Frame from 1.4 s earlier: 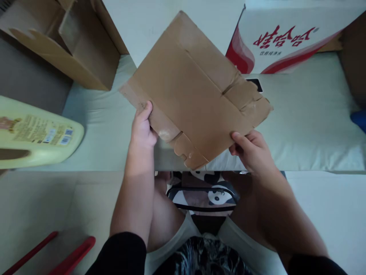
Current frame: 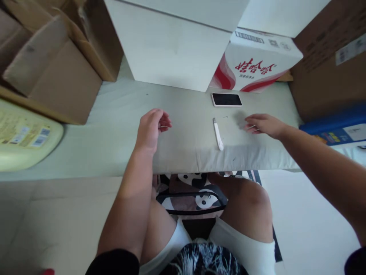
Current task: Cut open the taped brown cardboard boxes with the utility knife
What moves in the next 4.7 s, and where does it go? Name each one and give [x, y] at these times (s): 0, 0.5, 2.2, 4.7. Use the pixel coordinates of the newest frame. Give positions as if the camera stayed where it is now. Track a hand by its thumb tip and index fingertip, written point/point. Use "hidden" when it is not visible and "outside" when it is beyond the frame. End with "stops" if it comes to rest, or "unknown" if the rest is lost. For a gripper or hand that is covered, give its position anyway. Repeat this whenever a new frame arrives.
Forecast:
taped brown cardboard box: [53, 75] [53, 75] [175, 141] [174, 92]
left hand: [164, 108]/[166, 118] [83, 103]/[97, 118] [113, 108]/[151, 112] unknown
right hand: [244, 121]/[244, 121] [109, 98]/[92, 87] [217, 144]/[215, 127] [214, 144]/[206, 125]

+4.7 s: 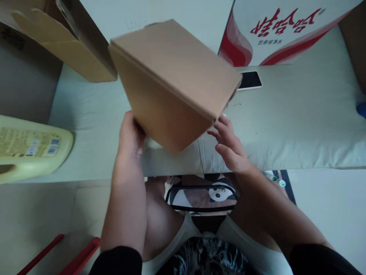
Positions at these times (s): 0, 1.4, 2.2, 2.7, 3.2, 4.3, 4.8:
taped brown cardboard box: [172, 82] [180, 109] [182, 110] stops
white utility knife: hidden [226, 126] [232, 127] [247, 154] [226, 170] [223, 168] [236, 171]
right hand: [215, 147]/[205, 123] [203, 159]/[193, 147] [232, 123]/[225, 117] [232, 149]/[230, 149] [211, 162]/[212, 166] [210, 159]/[199, 150] [217, 157]/[204, 148]

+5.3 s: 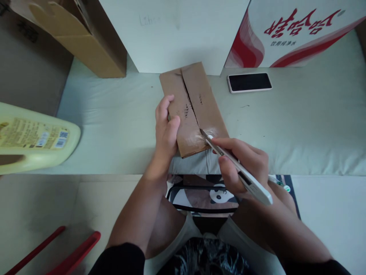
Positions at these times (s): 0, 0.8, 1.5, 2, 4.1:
white utility knife: [238, 167] [256, 175] [265, 184] [269, 188] [260, 148]
right hand: [223, 157]/[211, 148] [234, 161]/[218, 154] [240, 167]/[222, 159] [241, 170]/[223, 162] [253, 152]/[257, 136]

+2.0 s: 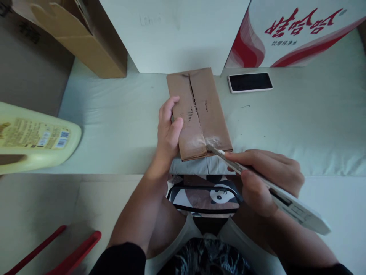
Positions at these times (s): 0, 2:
white utility knife: [269, 189] [260, 148]
right hand: [242, 170]/[223, 162] [254, 152]/[257, 136]

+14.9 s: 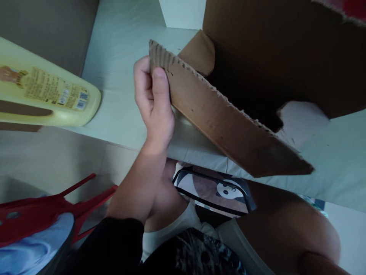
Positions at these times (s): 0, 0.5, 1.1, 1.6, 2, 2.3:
brown cardboard box with torn flap: [252, 84] [247, 94] [224, 104] [232, 103] [229, 93] [246, 47]
left hand: [155, 75]/[159, 69] [159, 75]/[166, 69] [173, 76]/[175, 52] [179, 75]/[189, 68] [156, 70]/[167, 66] unknown

